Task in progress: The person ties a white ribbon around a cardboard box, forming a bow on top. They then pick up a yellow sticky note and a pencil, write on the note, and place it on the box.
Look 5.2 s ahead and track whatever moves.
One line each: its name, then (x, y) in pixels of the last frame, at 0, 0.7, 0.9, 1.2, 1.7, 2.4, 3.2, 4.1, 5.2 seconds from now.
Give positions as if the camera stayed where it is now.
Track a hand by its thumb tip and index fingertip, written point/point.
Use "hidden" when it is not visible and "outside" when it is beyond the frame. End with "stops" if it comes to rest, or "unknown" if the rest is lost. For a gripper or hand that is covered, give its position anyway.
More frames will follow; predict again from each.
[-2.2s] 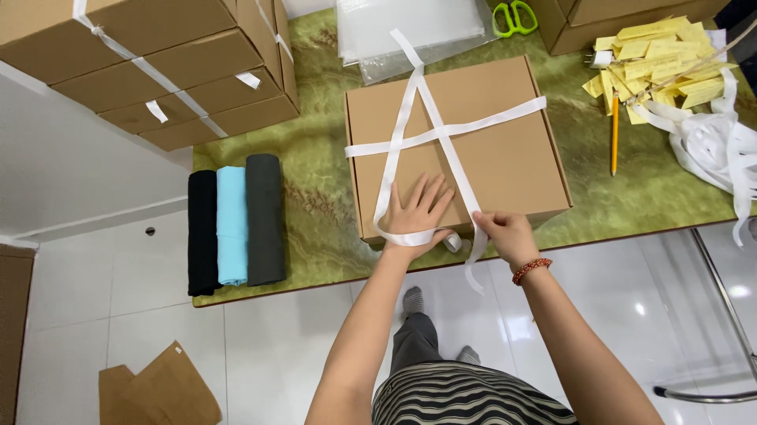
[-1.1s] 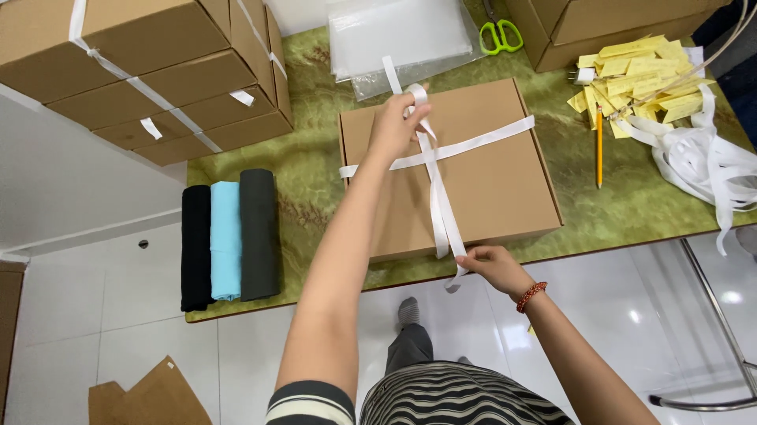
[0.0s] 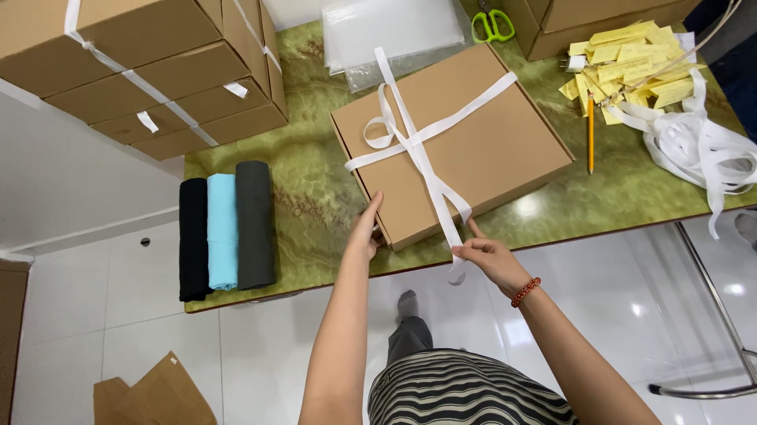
flat brown cardboard box: (450, 142) (419, 138) (407, 122) (400, 123) (390, 128) (398, 129) (412, 151) (399, 156) (408, 154)
white satin ribbon: (415, 141) (384, 117) (384, 117) (384, 117) (362, 116) (358, 108) (365, 116) (356, 122) (356, 122)
left hand: (389, 177)/(367, 202) (339, 180)/(320, 185) (340, 180)/(320, 180) (334, 184)/(308, 171) (305, 154)/(282, 155) (317, 172)/(297, 159) (324, 187)/(317, 177) (307, 182)/(303, 172) (314, 170)/(311, 166)
right hand: (451, 252)/(456, 258) (529, 187)/(538, 196) (531, 145)/(529, 162) (469, 55)/(478, 53) (449, 72)/(448, 90) (448, 74)/(451, 96) (472, 100)/(472, 96) (487, 90)/(472, 124) (482, 148)/(495, 173)

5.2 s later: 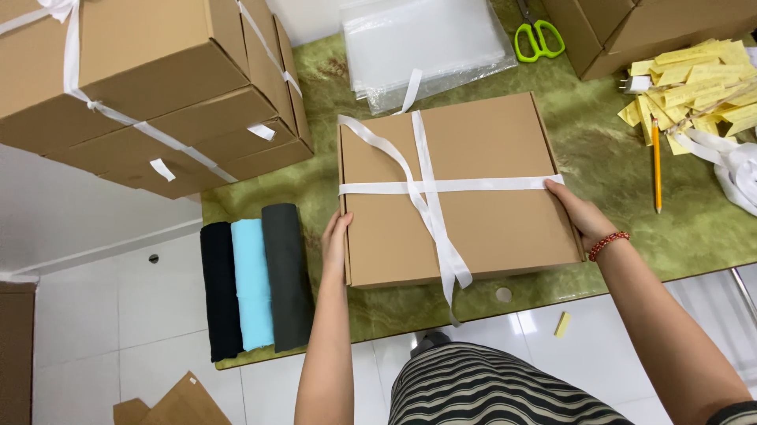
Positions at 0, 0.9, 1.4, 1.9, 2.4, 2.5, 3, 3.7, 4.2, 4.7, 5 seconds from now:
white satin ribbon: (428, 187) (428, 187) (438, 201) (443, 201) (451, 202) (447, 201) (437, 215) (440, 215) (448, 201) (445, 190) (441, 187)
left hand: (354, 215)/(347, 205) (388, 220)/(383, 222) (434, 223)/(426, 226) (429, 228)/(430, 224) (447, 246)/(451, 255) (444, 247)/(442, 245) (433, 239)/(434, 237) (441, 174)/(437, 176) (431, 130)/(428, 131) (417, 118)/(416, 118) (406, 114)/(396, 125)
right hand: (541, 185)/(549, 206) (547, 167)/(560, 147) (444, 155)/(422, 131) (428, 147)/(415, 133) (434, 125)/(420, 118) (448, 139)/(437, 120) (444, 242)/(453, 238) (451, 243)/(459, 241) (487, 279)/(483, 290) (487, 285)/(485, 300) (497, 289)/(495, 301)

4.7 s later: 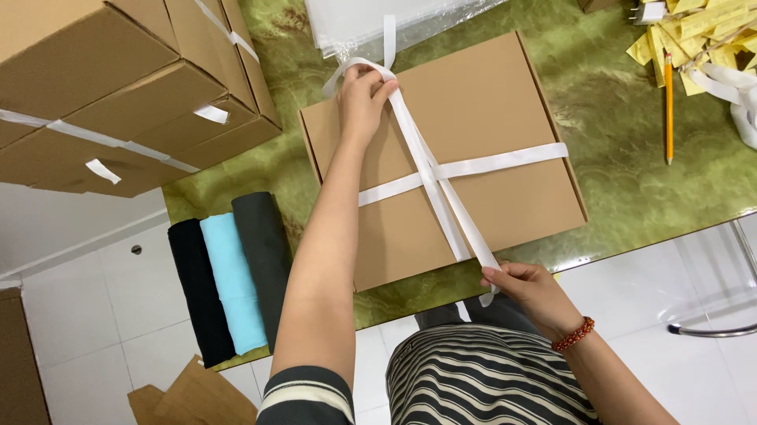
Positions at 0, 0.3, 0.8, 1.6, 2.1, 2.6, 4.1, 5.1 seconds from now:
left hand: (394, 83)/(393, 82) (381, 78)/(370, 93) (372, 69)/(369, 84) (382, 100)/(369, 109) (384, 32)/(368, 50) (371, 53)/(359, 65) (355, 228)/(343, 216) (353, 226)/(346, 222)
right hand: (486, 270)/(484, 286) (496, 273)/(495, 285) (499, 282)/(493, 296) (489, 246)/(483, 266) (503, 256)/(501, 276) (512, 255)/(540, 278) (550, 121)/(540, 137) (558, 117)/(548, 133)

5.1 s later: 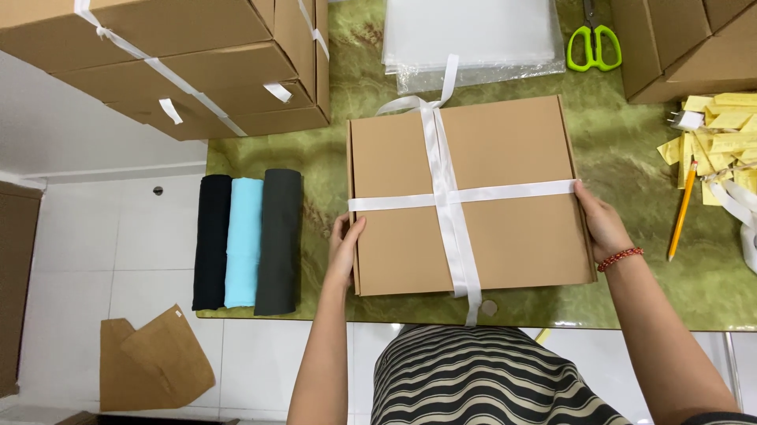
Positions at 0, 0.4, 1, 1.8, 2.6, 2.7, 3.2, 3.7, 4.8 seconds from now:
white satin ribbon: (447, 197) (447, 197) (447, 197) (449, 198) (439, 210) (432, 214) (441, 219) (444, 222) (446, 208)
left hand: (363, 221)/(358, 216) (360, 221)/(357, 206) (405, 223)/(387, 216) (453, 229)/(435, 217) (432, 217)/(421, 207) (407, 180)/(421, 178) (419, 160)/(425, 152) (456, 287)/(461, 278) (443, 235)/(434, 223)
right hand: (575, 182)/(563, 194) (577, 185)/(564, 193) (482, 160)/(482, 152) (445, 143)/(450, 141) (423, 74)/(416, 76) (419, 101)/(407, 108) (441, 319)/(433, 334) (450, 237)/(449, 224) (439, 276)/(433, 291)

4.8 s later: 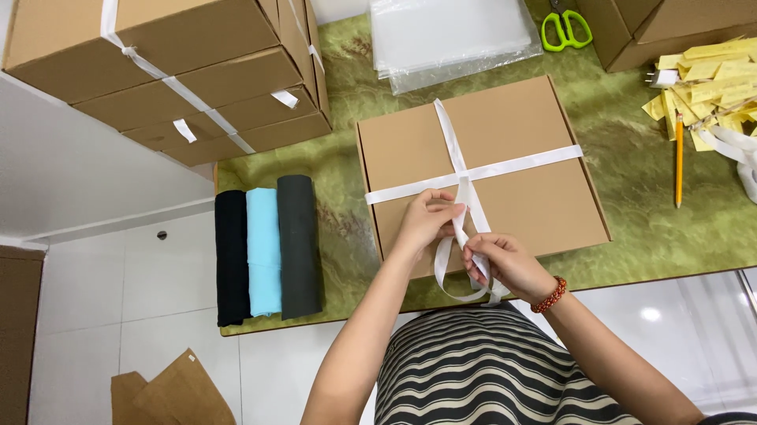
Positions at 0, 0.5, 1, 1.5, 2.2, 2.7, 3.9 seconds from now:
white satin ribbon: (464, 178) (463, 179) (464, 176) (464, 175) (463, 176) (460, 174) (460, 154)
left hand: (465, 206)/(453, 200) (461, 206)/(451, 198) (452, 206)/(437, 180) (451, 205)/(438, 187) (451, 192)/(436, 183) (442, 177)/(435, 171) (411, 57)/(389, 75)
right hand: (468, 243)/(465, 259) (477, 236)/(472, 250) (476, 243)/(465, 245) (475, 249)/(463, 255) (463, 225)/(453, 220) (451, 197)/(444, 194) (404, 43)/(404, 66)

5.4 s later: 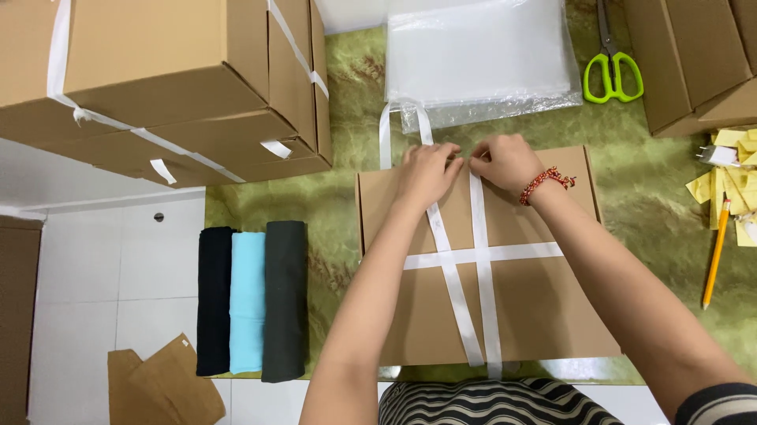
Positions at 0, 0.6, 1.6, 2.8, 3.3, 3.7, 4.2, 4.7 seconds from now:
white satin ribbon: (473, 255) (479, 273) (480, 274) (474, 267) (470, 274) (467, 289) (465, 272) (478, 281)
left hand: (460, 160)/(461, 151) (466, 177)/(467, 173) (473, 202)/(470, 201) (472, 232)/(445, 212) (483, 216)/(475, 209) (598, 259)/(595, 259) (448, 312)/(425, 296) (461, 326)/(456, 315)
right hand: (464, 160)/(471, 159) (475, 168)/(476, 169) (468, 173)/(460, 166) (491, 340)/(491, 333) (454, 349)/(446, 340) (374, 329)/(374, 311) (494, 257)/(497, 234) (546, 271)/(544, 266)

